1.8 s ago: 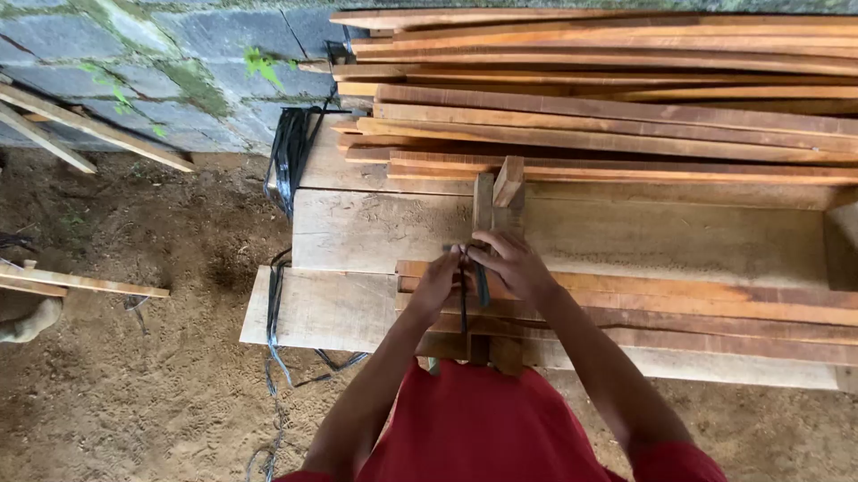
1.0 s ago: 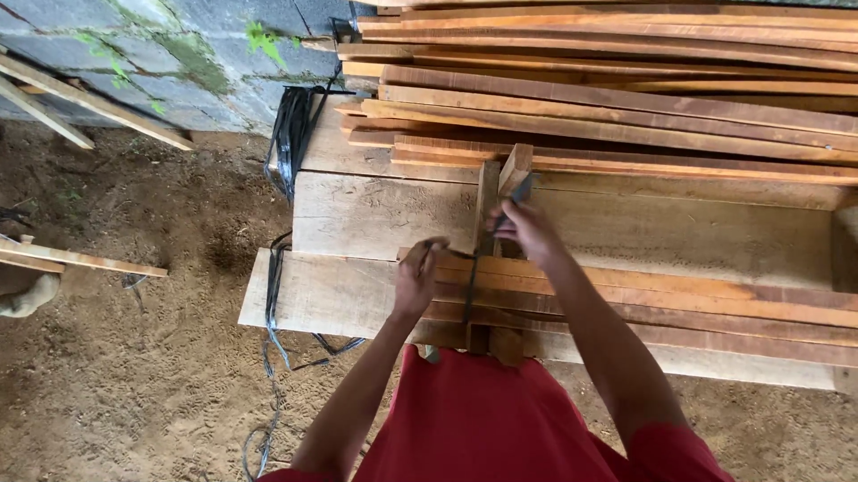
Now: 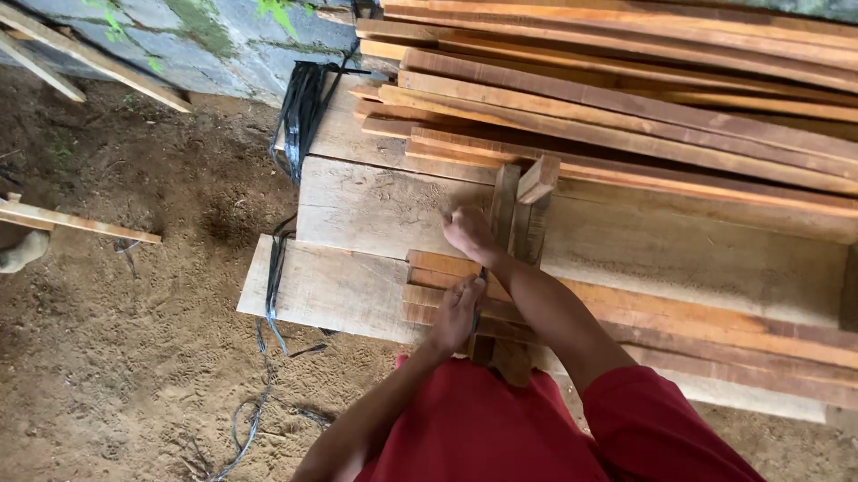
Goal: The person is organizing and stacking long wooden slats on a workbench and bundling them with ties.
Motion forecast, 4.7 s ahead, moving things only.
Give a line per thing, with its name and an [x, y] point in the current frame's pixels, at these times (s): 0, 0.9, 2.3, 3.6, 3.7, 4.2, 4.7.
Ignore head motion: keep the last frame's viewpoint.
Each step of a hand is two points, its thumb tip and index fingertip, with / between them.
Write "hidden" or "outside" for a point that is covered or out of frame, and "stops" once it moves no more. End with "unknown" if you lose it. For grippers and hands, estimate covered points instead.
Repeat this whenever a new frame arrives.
black plastic tie strap: [481, 277] [474, 261] [470, 272] [472, 283] [471, 281] [476, 278] [465, 283]
left hand: [481, 278]/[478, 305] [458, 295]/[474, 282] [466, 256]/[476, 275] [474, 279]/[473, 302] [469, 279]/[467, 305] [478, 293]/[482, 293] [461, 284]/[474, 291]
right hand: [442, 220]/[454, 231] [458, 198]/[453, 212] [492, 183]/[492, 199] [442, 232]/[454, 239] [442, 231]/[453, 239] [448, 224]/[457, 229] [438, 230]/[448, 233]

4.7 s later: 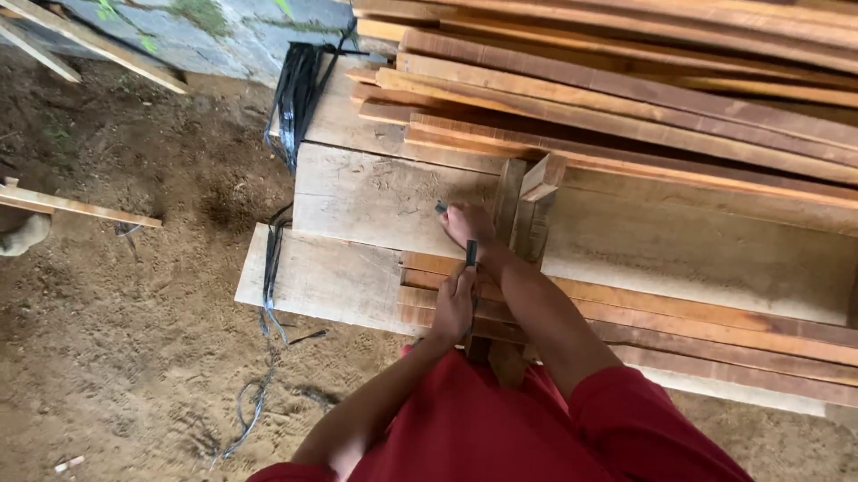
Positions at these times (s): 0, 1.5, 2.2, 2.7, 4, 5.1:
left hand: [469, 269]/[482, 275] [465, 237]/[459, 217] [477, 224]/[473, 233] [477, 250]/[472, 243] [470, 250]/[470, 242] [473, 254]/[467, 251]
right hand: [443, 214]/[453, 218] [480, 261]/[467, 239] [485, 265]/[478, 261] [466, 204]/[456, 210] [478, 240]/[499, 258] [482, 246]/[487, 247]

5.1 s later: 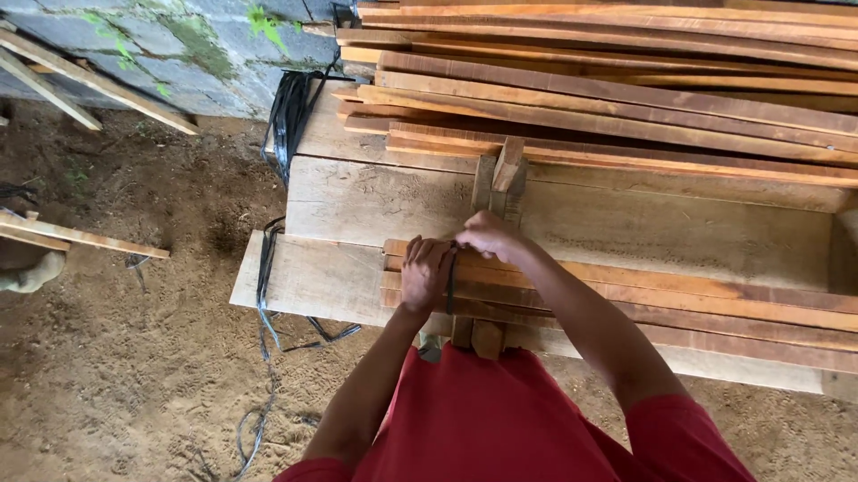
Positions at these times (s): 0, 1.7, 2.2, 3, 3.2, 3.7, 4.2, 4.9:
black plastic tie strap: [452, 265] [487, 201] stops
black plastic tie strap: [264, 273] [264, 273] [264, 273] [275, 297] [265, 304] [211, 354] [270, 411] outside
left hand: [456, 249]/[450, 248] [334, 275]/[344, 266] [291, 282]/[296, 284] [306, 282]/[300, 279] [306, 283]/[299, 283] [258, 268]/[257, 283] [320, 257]/[306, 272] [834, 318]/[800, 292]
right hand: [465, 243]/[469, 243] [459, 251]/[472, 219] [450, 249]/[462, 217] [445, 249]/[458, 219] [447, 249]/[460, 219] [439, 250]/[453, 217] [455, 260]/[466, 228] outside/[825, 259]

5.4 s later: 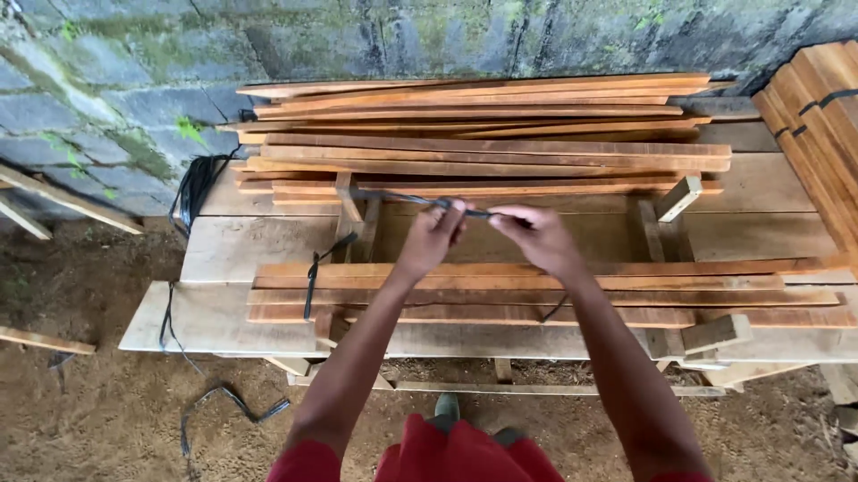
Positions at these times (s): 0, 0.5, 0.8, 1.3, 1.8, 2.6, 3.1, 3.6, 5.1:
black plastic tie strap: [476, 213] [602, 181] [572, 200] [567, 222] [583, 238] [649, 276] [645, 263] [617, 220] [611, 219]
left hand: [462, 203]/[468, 223] [550, 253]/[549, 246] [572, 277]/[552, 234] [544, 319]/[559, 306] [551, 296]/[549, 299] [588, 321]/[599, 308] [604, 299]/[616, 293] [606, 215]/[593, 238] [592, 214]/[595, 233]
right hand: [496, 225]/[493, 222] [603, 189]/[604, 188] [577, 205]/[574, 208] [568, 227]/[562, 229] [563, 231]/[568, 235] [627, 239]/[625, 238] [646, 207]/[634, 202] [596, 217]/[592, 209] [616, 227]/[609, 230]

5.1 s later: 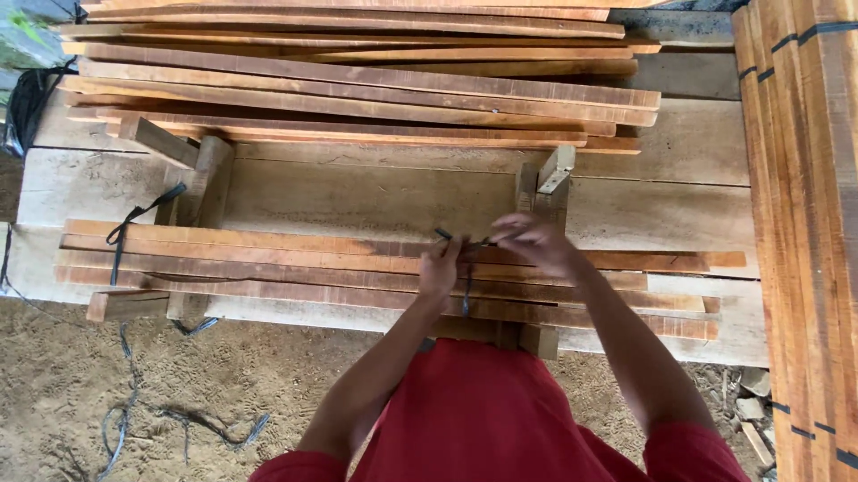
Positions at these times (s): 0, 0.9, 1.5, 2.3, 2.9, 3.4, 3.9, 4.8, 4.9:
black plastic tie strap: [468, 254] [477, 274] [487, 262] [481, 254] [490, 264] [487, 263] [487, 259] [472, 268] [471, 267]
left hand: [469, 230]/[476, 250] [470, 280]/[457, 299] [481, 250]/[478, 273] [471, 239]/[474, 259] [490, 246]/[482, 267] [482, 246]/[488, 272] [484, 238]/[485, 268] [452, 221]/[453, 236] [449, 218]/[455, 236]
right hand: [502, 244]/[497, 244] [479, 208]/[477, 220] [492, 185]/[501, 193] [469, 187]/[474, 203] [466, 194]/[476, 207] [461, 204]/[466, 214] [465, 194]/[470, 204] [480, 262]/[474, 257] [479, 269]/[467, 254]

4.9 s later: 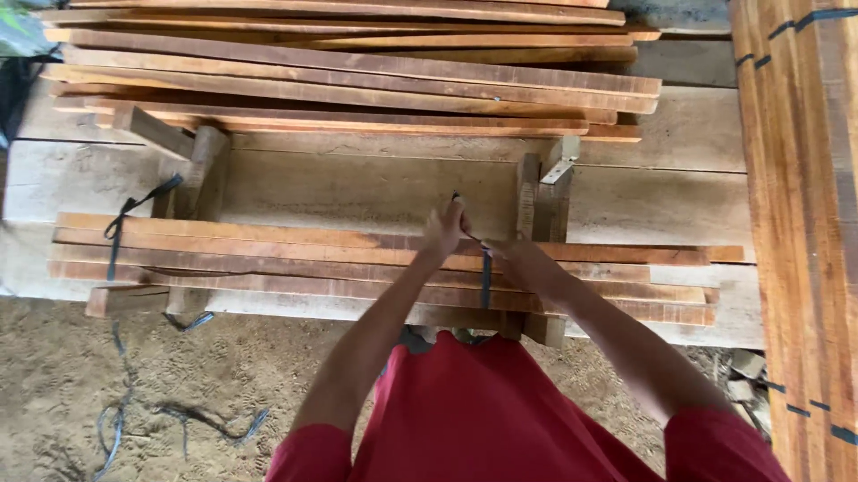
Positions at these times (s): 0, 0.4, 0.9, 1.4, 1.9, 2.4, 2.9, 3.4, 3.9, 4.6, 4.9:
black plastic tie strap: [485, 254] [482, 257] [493, 249] [497, 262] [493, 257] [498, 259] [495, 264] [497, 257] [481, 229] [506, 297] [506, 297]
bundle of long wooden slats: [383, 268] [383, 268] [383, 268] [383, 268] [383, 268] [383, 268] [383, 268] [383, 268] [383, 268] [428, 271] [423, 271]
left hand: [463, 205]/[469, 223] [473, 237]/[470, 240] [491, 226]/[489, 225] [492, 244]/[491, 242] [484, 240]/[483, 240] [487, 246]/[477, 238] [502, 254]/[488, 241] [490, 249]/[482, 248] [482, 255]/[474, 257] [365, 270]/[341, 265] [331, 275]/[264, 276]
right hand: [494, 256]/[483, 242] [492, 259]/[482, 242] [505, 238]/[492, 219] [476, 202]/[478, 183] [487, 250]/[484, 238] [494, 242]/[517, 254] [495, 235]/[497, 240] [495, 228]/[504, 244] [471, 201]/[484, 204] [437, 229]/[459, 242] [424, 254]/[454, 263]

